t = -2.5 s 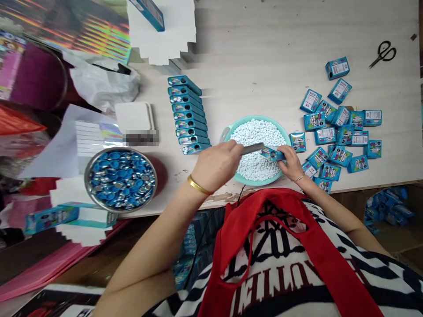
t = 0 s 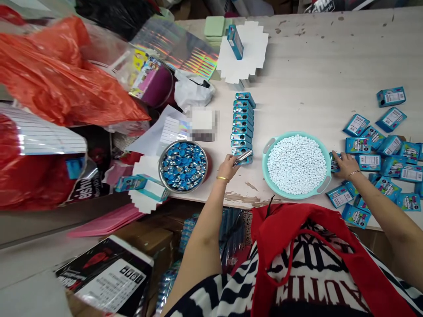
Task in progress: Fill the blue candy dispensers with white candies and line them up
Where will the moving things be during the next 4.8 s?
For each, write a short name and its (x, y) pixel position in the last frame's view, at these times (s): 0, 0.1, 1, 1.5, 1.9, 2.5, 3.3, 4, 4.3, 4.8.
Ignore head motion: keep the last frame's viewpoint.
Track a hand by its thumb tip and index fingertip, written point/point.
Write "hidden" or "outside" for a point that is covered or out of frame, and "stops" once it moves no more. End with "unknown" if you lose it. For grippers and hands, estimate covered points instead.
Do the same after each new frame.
metal scoop: (244, 156) (243, 153) (290, 178) (294, 174) (300, 174) (302, 174) (298, 171) (309, 175) (299, 168) (292, 169)
blue candy dispenser: (335, 163) (335, 161) (339, 206) (343, 186) (328, 175) (314, 175) (334, 170) (314, 173) (319, 174) (336, 172)
left hand: (240, 165)/(239, 159) (240, 163)/(239, 157) (291, 179)/(292, 176) (295, 175)/(295, 172) (293, 179)/(293, 173) (294, 178)/(292, 174) (292, 173)/(293, 170) (300, 176)/(299, 174) (288, 172)/(286, 170) (293, 172)/(293, 170)
right hand: (333, 172)/(334, 152) (333, 171)/(338, 150) (346, 210)/(330, 199) (343, 191)/(344, 182) (329, 182)/(328, 171) (318, 181)/(316, 170) (335, 178)/(337, 168) (320, 180)/(318, 169) (322, 180)/(321, 169) (337, 179)/(340, 169)

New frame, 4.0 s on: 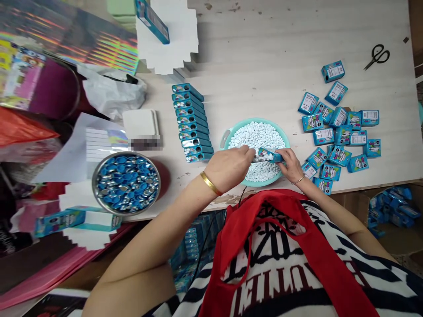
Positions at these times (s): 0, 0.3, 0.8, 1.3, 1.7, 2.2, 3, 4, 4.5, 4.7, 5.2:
metal scoop: (259, 158) (252, 153) (257, 158) (260, 157) (263, 159) (248, 161) (261, 158) (223, 175) (204, 166) (197, 159) (250, 169)
blue candy dispenser: (270, 156) (274, 155) (289, 149) (279, 152) (272, 156) (285, 151) (276, 154) (232, 181) (203, 172) (200, 166) (200, 165)
blue candy dispenser: (340, 156) (340, 156) (340, 156) (340, 156) (340, 156) (340, 156) (340, 156) (340, 156) (335, 156) (332, 156) (298, 157)
left hand: (248, 161)/(250, 159) (240, 160)/(240, 159) (258, 160)/(258, 158) (249, 163)/(251, 159) (252, 162)/(253, 164) (245, 164)/(246, 163) (249, 164)/(251, 159) (224, 189)/(222, 181) (201, 176)/(199, 170) (199, 169)/(190, 160) (246, 174)/(247, 173)
right hand: (278, 161)/(273, 151) (281, 161)/(277, 151) (293, 157)/(294, 147) (286, 159)/(283, 149) (279, 162)/(275, 152) (289, 158)/(288, 149) (282, 161)/(278, 151) (306, 159)/(313, 145) unknown

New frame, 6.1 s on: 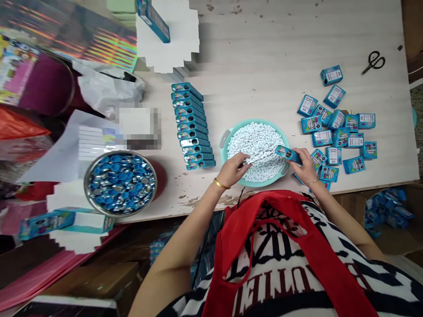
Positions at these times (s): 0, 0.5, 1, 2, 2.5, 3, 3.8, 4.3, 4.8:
metal scoop: (259, 158) (260, 157) (242, 158) (263, 158) (247, 154) (260, 158) (267, 161) (256, 159) (265, 156)
blue candy dispenser: (288, 154) (270, 157) (286, 151) (272, 156) (277, 155) (287, 150) (272, 157) (291, 151) (292, 151)
left hand: (251, 164)/(251, 159) (253, 162)/(254, 159) (238, 162)/(238, 160) (252, 160)/(254, 157) (238, 161)/(239, 158) (257, 163)/(258, 158) (254, 163)/(255, 164) (254, 161)/(255, 159) (255, 161)/(255, 157)
right hand: (289, 160)/(290, 151) (276, 162)/(272, 153) (288, 158)/(287, 149) (278, 162)/(274, 152) (281, 161)/(278, 152) (289, 157)/(289, 148) (279, 163)/(274, 154) (293, 158)/(293, 149) (292, 157)/(292, 148)

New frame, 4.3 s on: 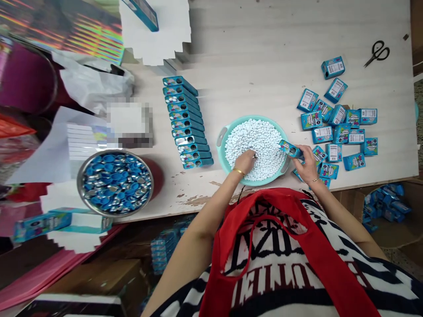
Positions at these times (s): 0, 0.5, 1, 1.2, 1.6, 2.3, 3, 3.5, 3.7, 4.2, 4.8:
metal scoop: (255, 157) (264, 155) (264, 157) (261, 159) (268, 170) (203, 166) (256, 166) (259, 158) (258, 158) (263, 158) (254, 152)
blue candy dispenser: (291, 150) (291, 149) (271, 156) (274, 161) (266, 177) (201, 170) hidden hidden hidden hidden hidden
blue candy dispenser: (319, 154) (319, 154) (319, 154) (319, 154) (319, 154) (316, 156) (301, 186) (294, 158) (285, 154) (269, 156) (288, 150)
left hand: (253, 159)/(253, 156) (254, 160)/(254, 155) (254, 160)/(254, 162) (255, 168)/(255, 160) (260, 177)/(260, 169) (199, 177)/(198, 171) (254, 169)/(255, 167) (254, 164)/(254, 160) (248, 164)/(250, 158) (252, 162)/(254, 160) (253, 156)/(255, 154)
right hand: (293, 157)/(293, 147) (292, 156)/(292, 147) (277, 162)/(273, 153) (275, 166)/(273, 156) (291, 163)/(295, 151) (312, 156)/(325, 149) (307, 188)/(299, 173) (292, 163)/(296, 153) (283, 159)/(284, 149) (273, 161)/(268, 152) (285, 156)/(288, 146)

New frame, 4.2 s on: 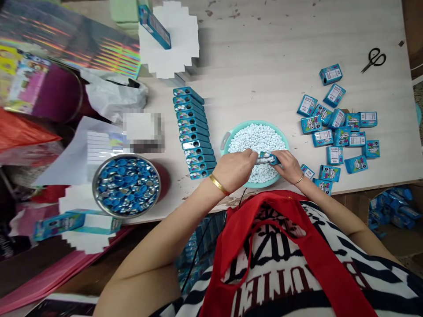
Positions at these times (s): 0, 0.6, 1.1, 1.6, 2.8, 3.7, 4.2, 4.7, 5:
metal scoop: (262, 160) (256, 155) (260, 158) (267, 159) (259, 160) (245, 153) (264, 157) (262, 160) (262, 163)
blue candy dispenser: (268, 158) (285, 152) (284, 151) (269, 158) (281, 154) (278, 155) (288, 154) (271, 158) (267, 161)
left hand: (252, 163)/(254, 162) (255, 159)/(257, 158) (250, 163)/(251, 158) (253, 162)/(255, 162) (250, 166)/(251, 161) (240, 157)/(241, 157) (256, 162)/(256, 158) (252, 166)/(253, 164) (251, 168)/(252, 169)
right hand: (273, 164)/(268, 154) (284, 158)/(287, 148) (283, 158)/(284, 148) (275, 163)/(268, 154) (281, 160)/(281, 150) (279, 162)/(280, 151) (287, 160)/(291, 149) (276, 164)/(271, 154) (270, 167)/(269, 156)

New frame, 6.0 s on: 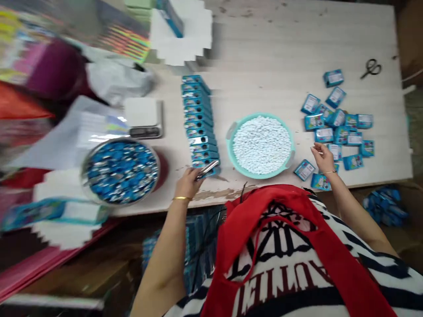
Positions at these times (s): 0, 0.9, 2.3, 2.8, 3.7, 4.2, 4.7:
metal scoop: (208, 168) (251, 164) (270, 149) (274, 148) (265, 146) (269, 146) (277, 145)
blue candy dispenser: (208, 173) (221, 157) stops
blue candy dispenser: (305, 170) (324, 148) (298, 148) (279, 149) (293, 146) (288, 146) (278, 149)
left hand: (207, 177)/(205, 171) (245, 169)/(245, 167) (262, 154)/(262, 149) (265, 152)/(266, 150) (260, 151)/(264, 147) (260, 150)/(262, 147) (267, 147)/(269, 151)
right hand: (311, 150)/(312, 145) (334, 149)/(314, 145) (299, 154)/(299, 146) (289, 155)/(284, 146) (296, 152)/(296, 143) (294, 152)/(291, 143) (286, 154)/(282, 147)

